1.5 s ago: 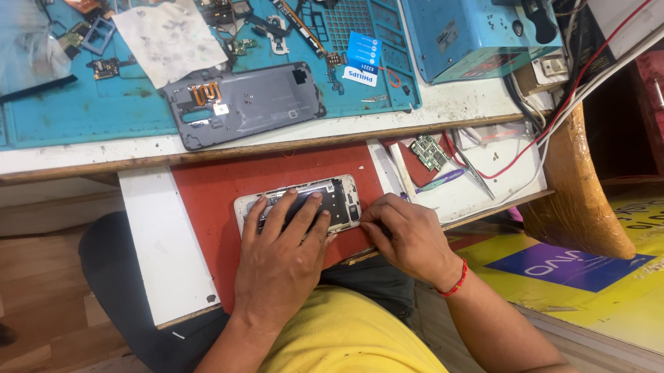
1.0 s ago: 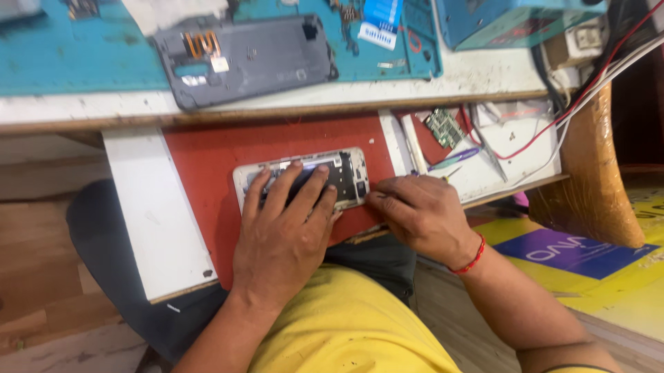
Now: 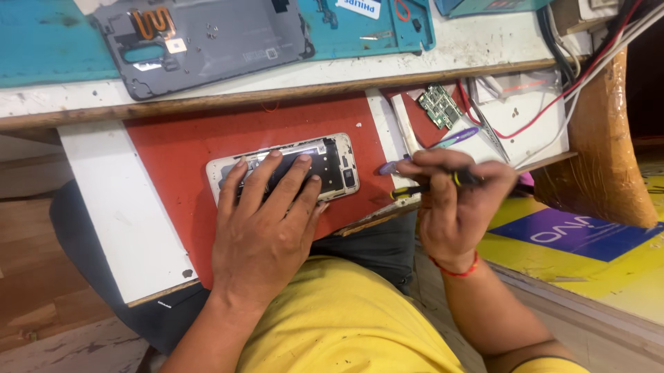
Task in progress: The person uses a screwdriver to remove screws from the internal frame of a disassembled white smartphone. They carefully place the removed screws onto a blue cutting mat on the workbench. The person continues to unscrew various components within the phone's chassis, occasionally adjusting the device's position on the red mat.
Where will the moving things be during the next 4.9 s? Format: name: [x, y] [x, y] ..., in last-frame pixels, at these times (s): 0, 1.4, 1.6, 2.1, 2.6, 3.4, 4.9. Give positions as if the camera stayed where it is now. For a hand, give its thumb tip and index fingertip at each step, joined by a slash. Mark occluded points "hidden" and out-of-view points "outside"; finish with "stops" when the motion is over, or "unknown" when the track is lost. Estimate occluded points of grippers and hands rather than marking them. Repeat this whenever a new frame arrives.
black and yellow screwdriver: [436, 184] [421, 198] [422, 197] [410, 199] [406, 186] [397, 193] hidden
opened white smartphone: [284, 173] [283, 175] [284, 175] [282, 174] [281, 178] [281, 186] [278, 186]
left hand: [320, 207]/[314, 182] [320, 209]/[314, 185] [321, 209]/[314, 187] [319, 207]/[313, 184] [316, 207]/[311, 183] [274, 222]/[249, 187] [253, 228]/[209, 180]
right hand: [441, 177]/[469, 166] [414, 202]/[467, 203] [415, 200]/[467, 202] [398, 204]/[451, 204] [394, 197]/[424, 180] [401, 202]/[401, 176] [227, 30]/[228, 23]

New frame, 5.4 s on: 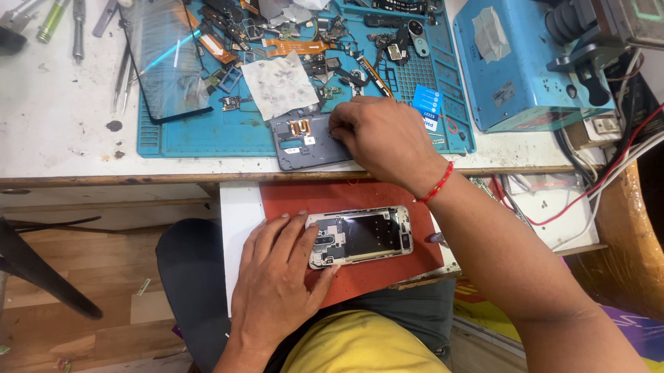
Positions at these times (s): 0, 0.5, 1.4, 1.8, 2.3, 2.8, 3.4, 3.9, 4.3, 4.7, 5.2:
left hand: [335, 266]/[311, 224] [334, 266]/[312, 225] [333, 265]/[312, 225] [333, 266]/[312, 225] [329, 267]/[314, 223] [332, 269]/[314, 223] [324, 269]/[312, 220] [322, 269]/[311, 220] [315, 270]/[311, 219] [310, 271]/[307, 220] [305, 278]/[295, 250]
right hand: [335, 130]/[338, 126] [360, 123]/[358, 120] [351, 117]/[353, 112] [351, 138]/[354, 133] [370, 205]/[358, 195] [367, 199]/[370, 196] [357, 240]/[359, 234] [350, 243]/[350, 237] [328, 265]/[322, 256] [330, 269]/[313, 257] [327, 263]/[306, 254]

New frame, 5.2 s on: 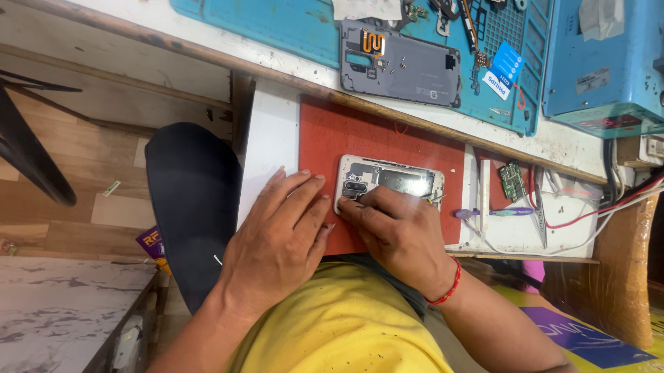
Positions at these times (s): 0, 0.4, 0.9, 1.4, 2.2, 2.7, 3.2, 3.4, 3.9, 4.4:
black and yellow screwdriver: [426, 210] [424, 221] [403, 226] [390, 219] [366, 206] hidden hidden hidden [513, 92] hidden
left hand: [328, 227]/[326, 195] [327, 225]/[329, 200] [329, 226]/[330, 202] [326, 227]/[328, 203] [328, 224]/[330, 201] [325, 224]/[329, 201] [329, 225]/[336, 195] [331, 226]/[350, 173] [351, 221]/[357, 158] [348, 223]/[354, 161]
right hand: [355, 218]/[338, 203] [429, 227]/[466, 214] [395, 231]/[452, 234] [381, 225]/[435, 229] [373, 236]/[385, 219] [379, 243]/[383, 224] [368, 231]/[365, 210] [366, 246]/[358, 222] [477, 100]/[476, 77] [419, 52]/[420, 52]

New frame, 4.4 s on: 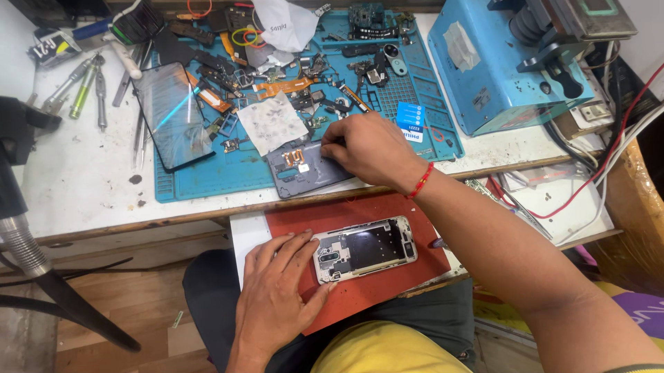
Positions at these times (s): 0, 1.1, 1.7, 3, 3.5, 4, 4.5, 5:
black and yellow screwdriver: hidden hidden hidden [379, 250] [383, 264] [379, 263] hidden hidden
right hand: [324, 151]/[328, 147] [349, 264]/[355, 255] [370, 252]/[363, 242] [379, 251]/[408, 241] [379, 270]/[413, 266] [387, 267]/[402, 260] [367, 280]/[353, 270] [351, 262]/[350, 246]

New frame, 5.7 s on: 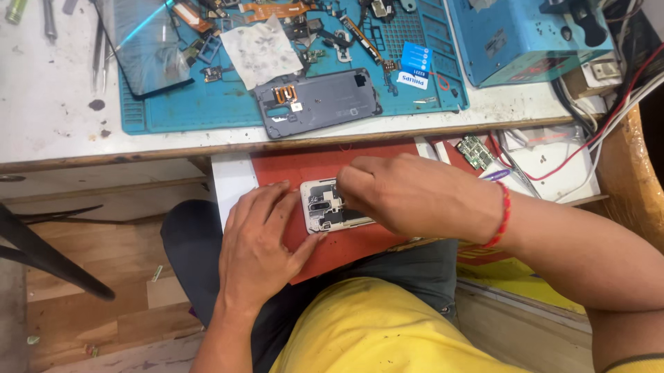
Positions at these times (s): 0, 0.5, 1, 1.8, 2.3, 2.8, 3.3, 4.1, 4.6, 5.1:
black and yellow screwdriver: hidden [348, 202] [372, 164] hidden hidden [385, 164] [358, 154] [336, 158] [307, 184] [308, 181]
right hand: [353, 210]/[352, 194] [350, 209]/[348, 190] [355, 157]/[358, 133] [312, 114]/[322, 112] [316, 189]/[314, 183] [324, 193]/[312, 187] [358, 136]/[373, 123] [329, 151]/[352, 139] [309, 192]/[324, 172] [319, 185]/[301, 166]

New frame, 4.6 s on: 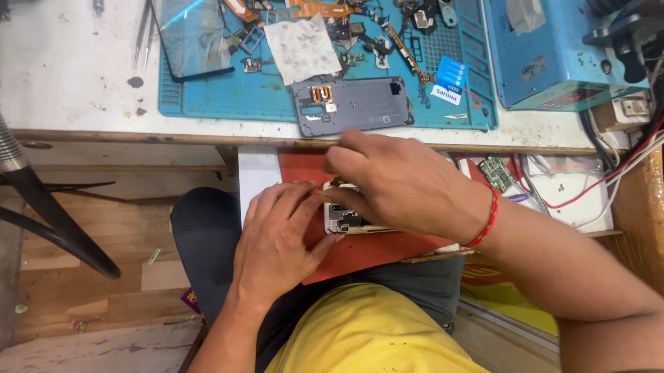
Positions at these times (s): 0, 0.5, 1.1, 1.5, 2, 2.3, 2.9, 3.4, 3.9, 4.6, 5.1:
black and yellow screwdriver: [337, 181] [338, 178] [338, 174] [364, 151] [401, 117] hidden hidden hidden [408, 184] hidden hidden
right hand: [338, 190]/[355, 171] [348, 184]/[333, 162] [344, 182]/[338, 162] [339, 173]/[338, 151] [381, 109]/[409, 88] [386, 86]/[381, 77] [339, 128]/[350, 119] [338, 200]/[334, 188] [341, 210]/[334, 194] [355, 189]/[339, 170] [340, 201]/[338, 191]

